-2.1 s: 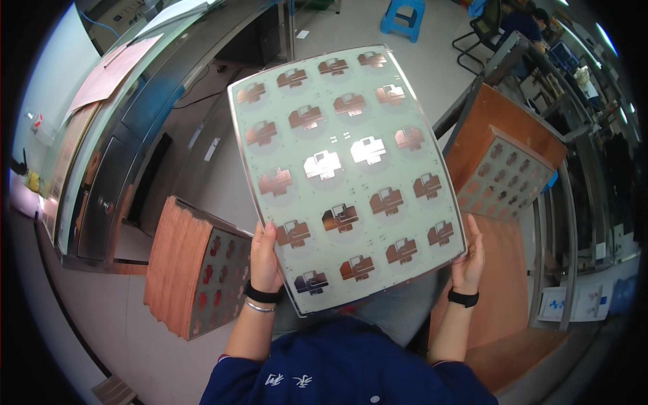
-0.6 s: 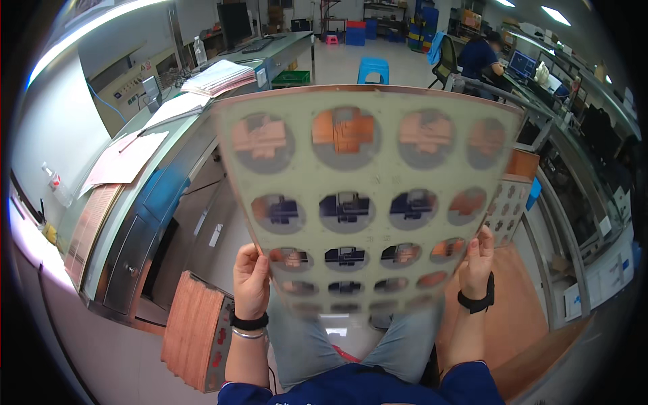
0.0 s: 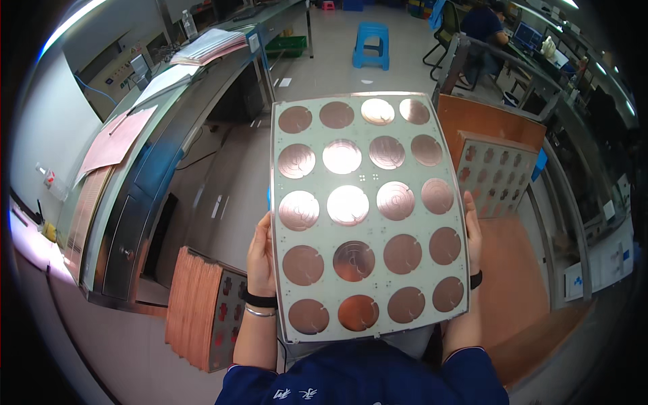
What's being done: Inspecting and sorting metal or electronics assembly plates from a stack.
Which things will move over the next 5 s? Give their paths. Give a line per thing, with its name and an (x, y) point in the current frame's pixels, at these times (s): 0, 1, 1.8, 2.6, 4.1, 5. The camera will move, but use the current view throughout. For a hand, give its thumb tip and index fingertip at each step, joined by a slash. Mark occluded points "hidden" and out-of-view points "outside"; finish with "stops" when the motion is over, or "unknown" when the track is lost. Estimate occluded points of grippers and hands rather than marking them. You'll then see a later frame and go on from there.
green circuit panel with copper circles: (369, 213) (371, 231) (355, 196) (360, 213) (328, 225) (347, 210)
left hand: (268, 228)/(277, 212) (262, 235)/(282, 221) (254, 254)/(261, 244) (243, 261)/(248, 257) (250, 252)/(267, 236) (271, 251)/(279, 238)
right hand: (466, 214)/(462, 196) (455, 221)/(440, 219) (499, 225)/(485, 210) (468, 243)/(458, 236) (439, 233)/(422, 228) (453, 239)/(444, 224)

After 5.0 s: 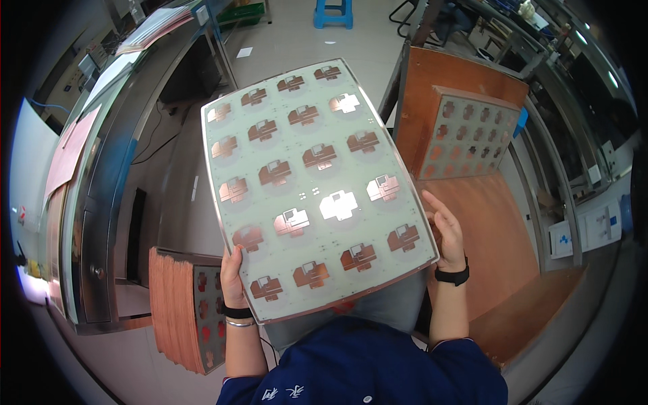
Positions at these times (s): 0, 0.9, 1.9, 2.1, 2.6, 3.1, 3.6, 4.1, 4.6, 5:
green circuit panel with copper circles: (312, 190) (337, 161) (339, 184) (339, 191) (338, 194) (333, 194) (315, 171) (340, 146) (514, 184) (484, 207)
left hand: (235, 246)/(242, 229) (215, 218)/(214, 200) (234, 221)/(237, 201) (234, 222)/(238, 203) (242, 225)/(248, 208) (250, 240)/(252, 225) (236, 235)/(238, 218) (252, 214)/(252, 188) (249, 234)/(252, 224) (240, 234)/(244, 228)
right hand: (437, 213)/(425, 196) (465, 182)/(455, 164) (449, 182)/(439, 163) (447, 181)/(435, 163) (434, 187)/(433, 166) (430, 199)/(429, 187) (484, 208)/(448, 183) (415, 240)/(410, 218) (489, 230)/(490, 219) (460, 212)/(460, 209)

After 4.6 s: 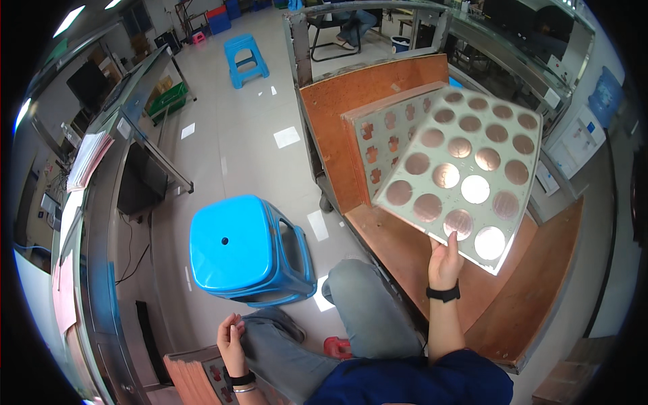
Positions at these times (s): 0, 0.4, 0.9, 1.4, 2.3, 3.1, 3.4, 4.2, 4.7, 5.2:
green circuit panel with copper circles: (466, 167) (448, 200) (407, 141) stops
batch of green and copper circuit panels: hidden hidden hidden hidden hidden (262, 392) (260, 391) (238, 364) (269, 342) (279, 335)
left hand: (232, 324)/(231, 315) (226, 327)/(227, 319) (224, 329)/(224, 322) (218, 369)/(215, 362) outside outside outside (280, 383)/(258, 377) (297, 376)/(305, 378) (307, 368)/(319, 367)
right hand: (453, 232)/(452, 218) (422, 221)/(423, 216) (359, 175)/(380, 156) (357, 186)/(359, 171) (242, 364)/(233, 366) (268, 398)/(264, 384) (266, 395)/(262, 376) (240, 350)/(236, 346) (239, 347)/(235, 340) (239, 346)/(235, 335)

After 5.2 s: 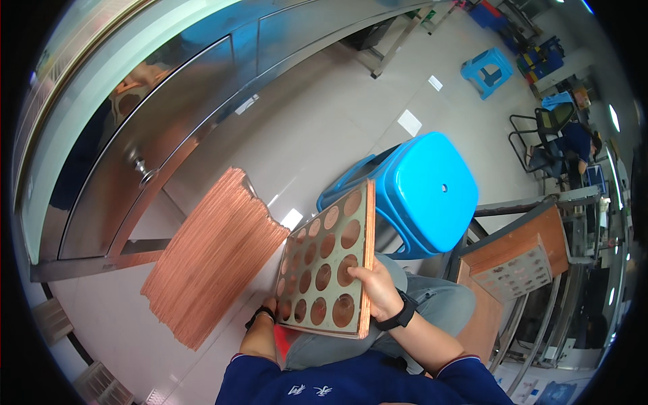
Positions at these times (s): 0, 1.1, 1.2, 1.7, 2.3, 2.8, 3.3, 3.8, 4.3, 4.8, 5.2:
batch of green and copper circuit panels: (326, 265) (434, 239) (433, 237) (430, 212) (409, 208) (404, 235) (408, 236) (437, 244) (425, 240) (422, 241) (417, 236)
left hand: (272, 293)/(281, 303) (300, 239)/(316, 241) (309, 225)/(323, 232) (326, 194)/(332, 213) (327, 196)/(320, 209) (328, 241)/(323, 257) (333, 248)/(334, 252) (337, 240)/(337, 239) (339, 241)/(340, 238) (341, 240)/(343, 238) (334, 238)/(337, 236)
right hand: (351, 268)/(348, 249) (490, 276)/(488, 254) (480, 275)/(478, 256) (476, 249)/(467, 238) (449, 243)/(436, 233) (457, 272)/(449, 261) (478, 295)/(479, 285) (473, 277)/(482, 266) (453, 309)/(451, 301) (416, 312)/(413, 312) (438, 317)/(437, 314)

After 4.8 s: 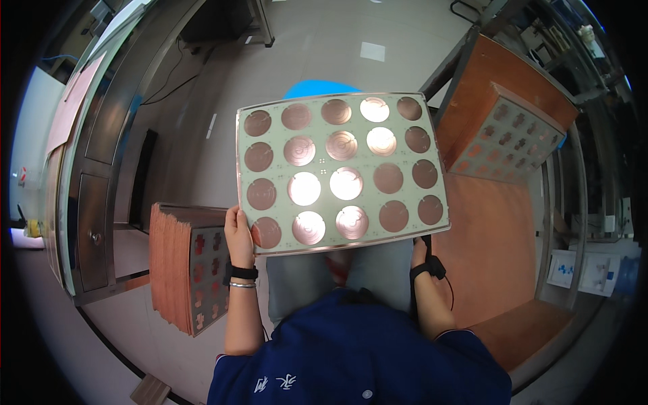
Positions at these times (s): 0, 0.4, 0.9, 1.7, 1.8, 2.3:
batch of green and copper circuit panels: (343, 167) (339, 165) (341, 166) (318, 206) (313, 215) (291, 256)
green circuit panel with copper circles: hidden hidden hidden (339, 165) (341, 166) (342, 147)
left hand: (239, 210)/(247, 207) (236, 211)/(242, 207) (238, 209)/(246, 207) (217, 223)/(227, 214) (208, 220)/(219, 212) (211, 242)/(222, 191)
right hand: (413, 237)/(411, 238) (428, 236)/(427, 234) (431, 184)/(439, 167) (454, 185)/(458, 166) (471, 185)/(465, 168) (458, 196)/(448, 178)

